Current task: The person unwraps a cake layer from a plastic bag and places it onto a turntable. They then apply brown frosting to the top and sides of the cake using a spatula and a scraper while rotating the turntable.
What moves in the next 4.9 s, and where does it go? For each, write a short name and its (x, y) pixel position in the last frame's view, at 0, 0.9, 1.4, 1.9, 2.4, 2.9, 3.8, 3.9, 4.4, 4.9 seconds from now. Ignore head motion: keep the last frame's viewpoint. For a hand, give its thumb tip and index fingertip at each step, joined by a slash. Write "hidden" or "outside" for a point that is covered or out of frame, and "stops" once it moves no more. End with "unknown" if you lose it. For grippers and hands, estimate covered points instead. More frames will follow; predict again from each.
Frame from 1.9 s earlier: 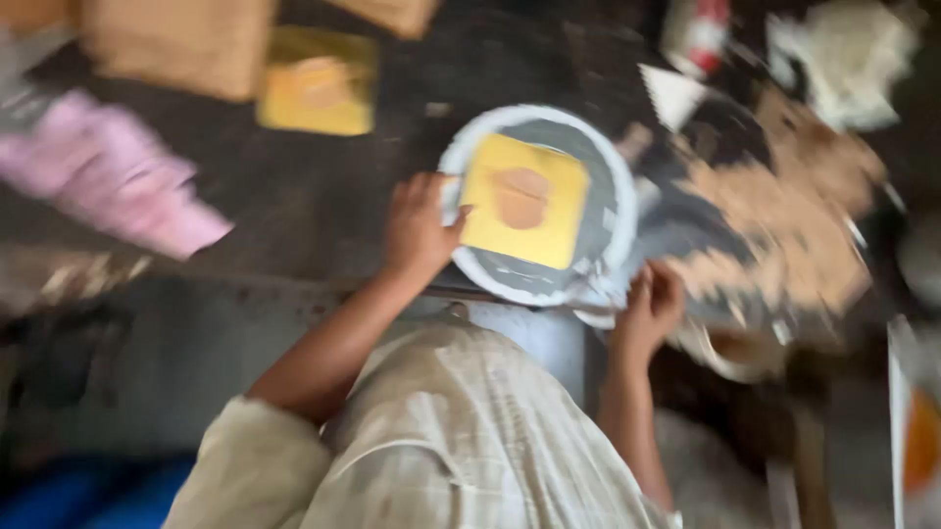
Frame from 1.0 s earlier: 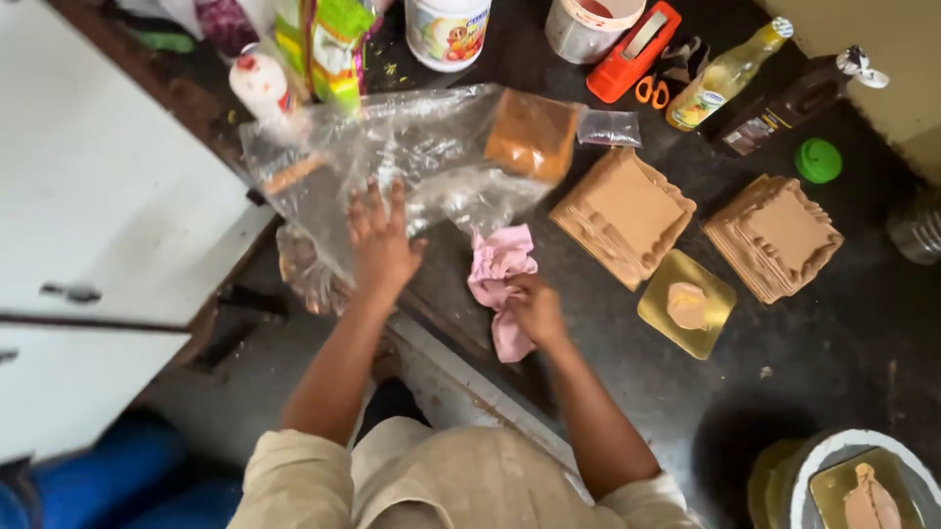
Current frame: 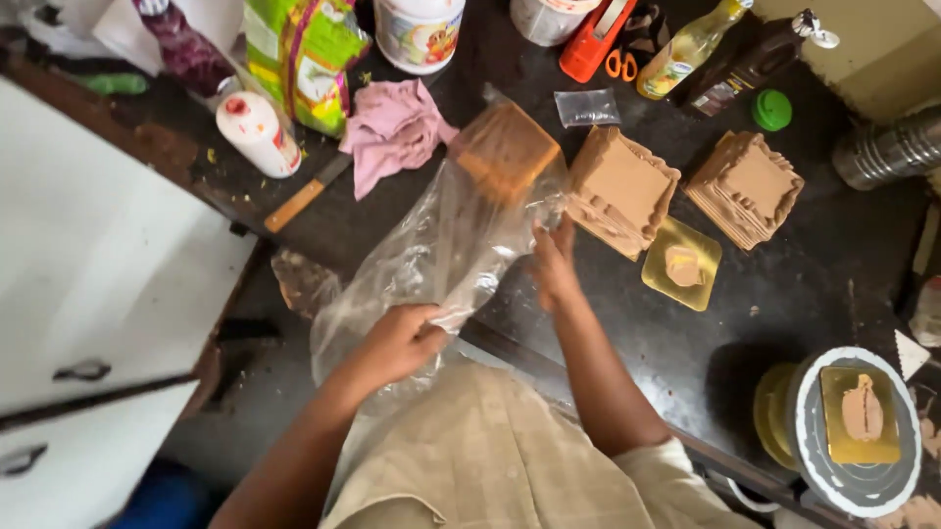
clear plastic bag: (438, 257) (498, 309) (550, 302) (569, 326) (569, 335) (518, 310) (433, 245) (435, 248) (458, 323) (477, 374)
square cake layer with dark brown top: (504, 148) (504, 148) (504, 148) (482, 214) (467, 242) (502, 256) (658, 418) (676, 386) (684, 370) (684, 370)
square orange cake layer: hidden hidden hidden hidden hidden hidden (609, 389) (633, 370) (642, 361) (642, 361)
left hand: (442, 331)/(450, 320) (495, 312)/(511, 303) (607, 452)/(634, 447) (440, 180)/(439, 180) (426, 204)/(436, 223) (422, 166)/(425, 176) (308, 67)/(318, 57) (293, 87)/(303, 79) (440, 264)/(441, 252) (471, 340)/(477, 328)
right hand: (530, 224)/(563, 200) (572, 366)/(582, 314) (529, 291)/(531, 271) (514, 225)/(512, 229) (504, 233)/(500, 224) (508, 266)/(495, 249) (695, 426)/(672, 395) (707, 403)/(686, 376) (490, 396)/(522, 341) (472, 378)/(494, 339)

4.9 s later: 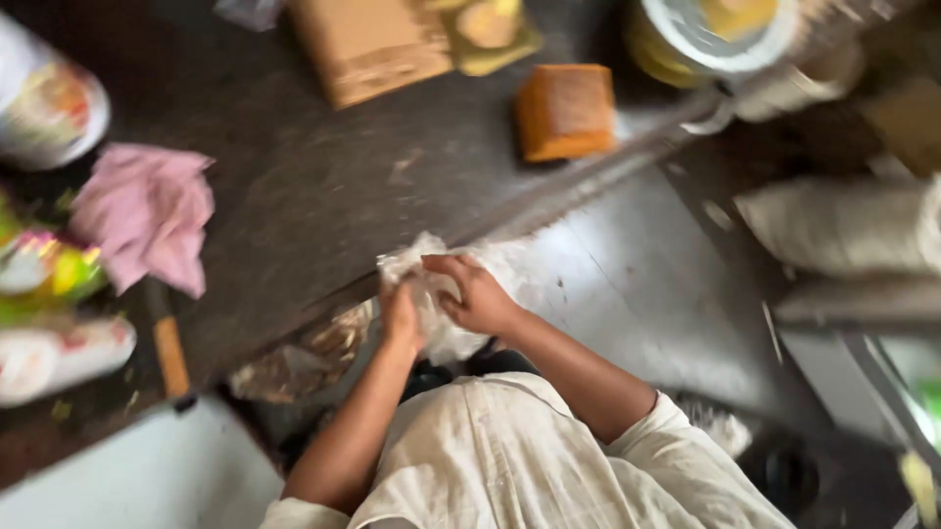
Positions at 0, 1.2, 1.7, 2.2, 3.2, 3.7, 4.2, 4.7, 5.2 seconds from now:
clear plastic bag: (438, 294) outside hidden hidden hidden hidden hidden hidden hidden
round grey turntable with white rim: (713, 26) (713, 26) (713, 26) (713, 26) (713, 26) (713, 26) outside outside outside
square gold cake board: (735, 15) (735, 15) (735, 15) (735, 15) (735, 15) (735, 15) outside outside outside
left hand: (415, 272)/(411, 258) outside outside outside (762, 243)/(770, 260) (681, 137)/(677, 140) (795, 26)/outside (779, 16)/outside (680, 69)/(641, 19)
right hand: (444, 296)/(424, 255) outside unknown

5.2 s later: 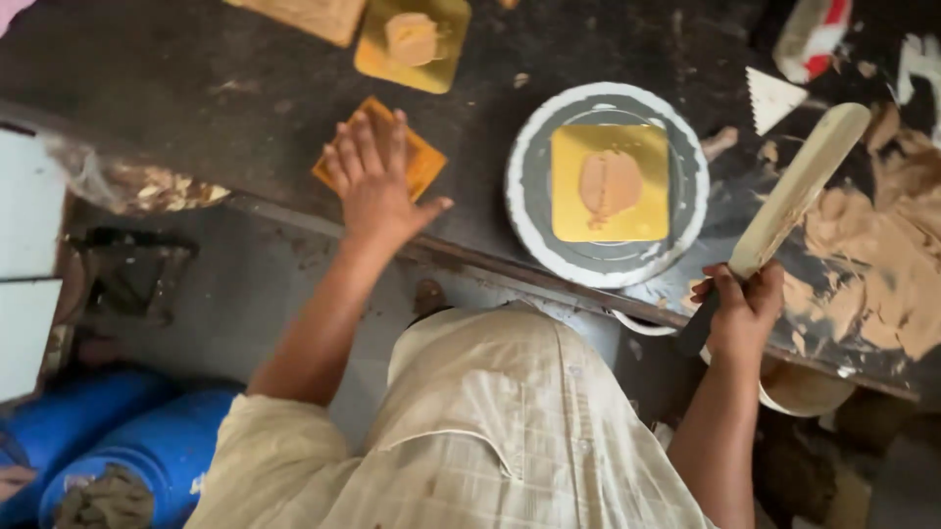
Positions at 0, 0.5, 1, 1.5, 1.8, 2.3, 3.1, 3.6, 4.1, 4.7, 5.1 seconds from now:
square cake layer with dark brown top: (379, 154) (413, 150) (640, 173) (623, 178) (618, 178) (617, 176) (616, 176) (611, 172) (612, 180) stops
long metal spatula with black handle: (779, 213) (770, 221) (879, 287) (846, 251) (762, 174) (814, 204) (727, 158) (688, 144) (789, 218) (697, 293) (821, 311)
left hand: (451, 203)/(401, 115) (416, 176)/(373, 64) (620, 225)/(706, 109) (587, 220)/(632, 97) (554, 223)/(564, 108) (554, 251)/(537, 192) (548, 224)/(516, 153) (575, 241)/(542, 146) (572, 243)/(540, 158) (770, 256)/(748, 201) (767, 136)/(732, 133)
right hand: (722, 273)/(739, 262) (683, 283)/(701, 276) (766, 329)/(787, 324) (756, 296)/(776, 293) (696, 223)/(714, 221) (758, 237)/(761, 237) (676, 190)/(705, 180) (648, 188)/(671, 178) (755, 238)/(760, 232) (689, 339)/(709, 311) (793, 343)/(801, 309)

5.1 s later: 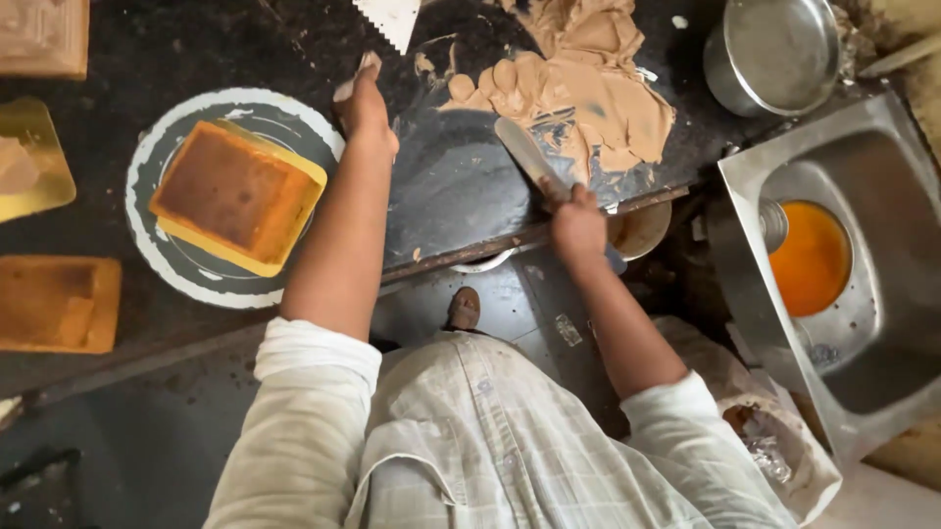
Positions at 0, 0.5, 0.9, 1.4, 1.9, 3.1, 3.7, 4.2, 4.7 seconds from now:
long metal spatula with black handle: (544, 176) (554, 178) (581, 137) (464, 175) (501, 203) (604, 178) (474, 238) (571, 195) (448, 236)
left hand: (372, 62)/(361, 72) (467, 277)/(535, 232) outside outside outside (423, 353)/(433, 266) (359, 345)/(373, 288) (344, 341)/(360, 304) (362, 309)/(374, 280)
right hand: (543, 217)/(529, 185) (553, 223)/(577, 177) (575, 173)/(588, 132) (494, 208)/(486, 167) (537, 245)/(531, 229) (619, 228)/(619, 190) (508, 263)/(501, 228) (571, 218)/(580, 194) (480, 259)/(475, 230)

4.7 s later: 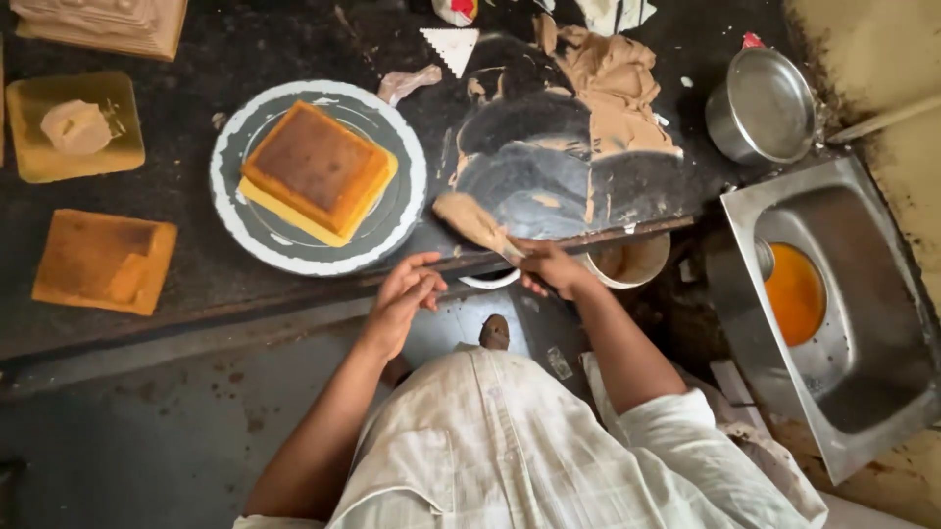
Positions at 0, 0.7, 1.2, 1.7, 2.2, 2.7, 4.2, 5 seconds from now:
long metal spatula with black handle: (490, 235) (521, 221) (629, 110) (525, 175) (581, 157) (523, 225) (558, 226) (500, 208)
left hand: (428, 280)/(435, 258) (468, 264)/(471, 248) (580, 253)/(557, 229) (507, 271)/(477, 251) (584, 276)/(555, 231) (517, 288)/(481, 255) (401, 318)/(400, 290) (342, 236)/(226, 191)
right hand: (520, 257)/(515, 232) (543, 248)/(535, 226) (608, 196)/(606, 204) (589, 192)/(585, 183) (594, 193)/(586, 184) (551, 246)/(540, 218) (589, 251)/(579, 225) (523, 236)/(506, 222)

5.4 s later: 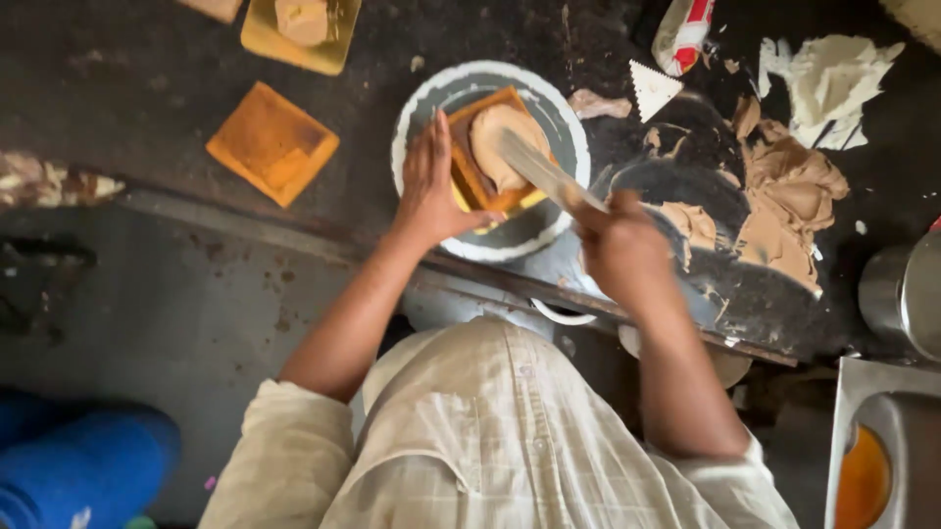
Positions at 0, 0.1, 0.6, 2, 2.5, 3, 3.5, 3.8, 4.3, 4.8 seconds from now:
long metal spatula with black handle: (563, 188) (579, 166) (548, 196) (552, 195) (604, 160) (545, 203) (549, 197) (559, 188) (544, 193) (531, 210)
left hand: (503, 222)/(439, 114) (502, 224)/(439, 118) (507, 220)/(440, 133) (484, 219)/(434, 121) (514, 239)/(444, 159) (498, 220)/(449, 130) (487, 225)/(419, 141) (483, 217)/(432, 125) (492, 238)/(424, 147) (498, 217)/(444, 148)
right hand: (591, 232)/(581, 212) (596, 233)/(589, 215) (566, 238)/(560, 217) (573, 231)/(574, 207) (597, 208)/(605, 196) (569, 243)/(573, 226) (572, 238)/(578, 220) (570, 235)/(572, 215) (568, 237)/(576, 212) (560, 237)/(560, 218)

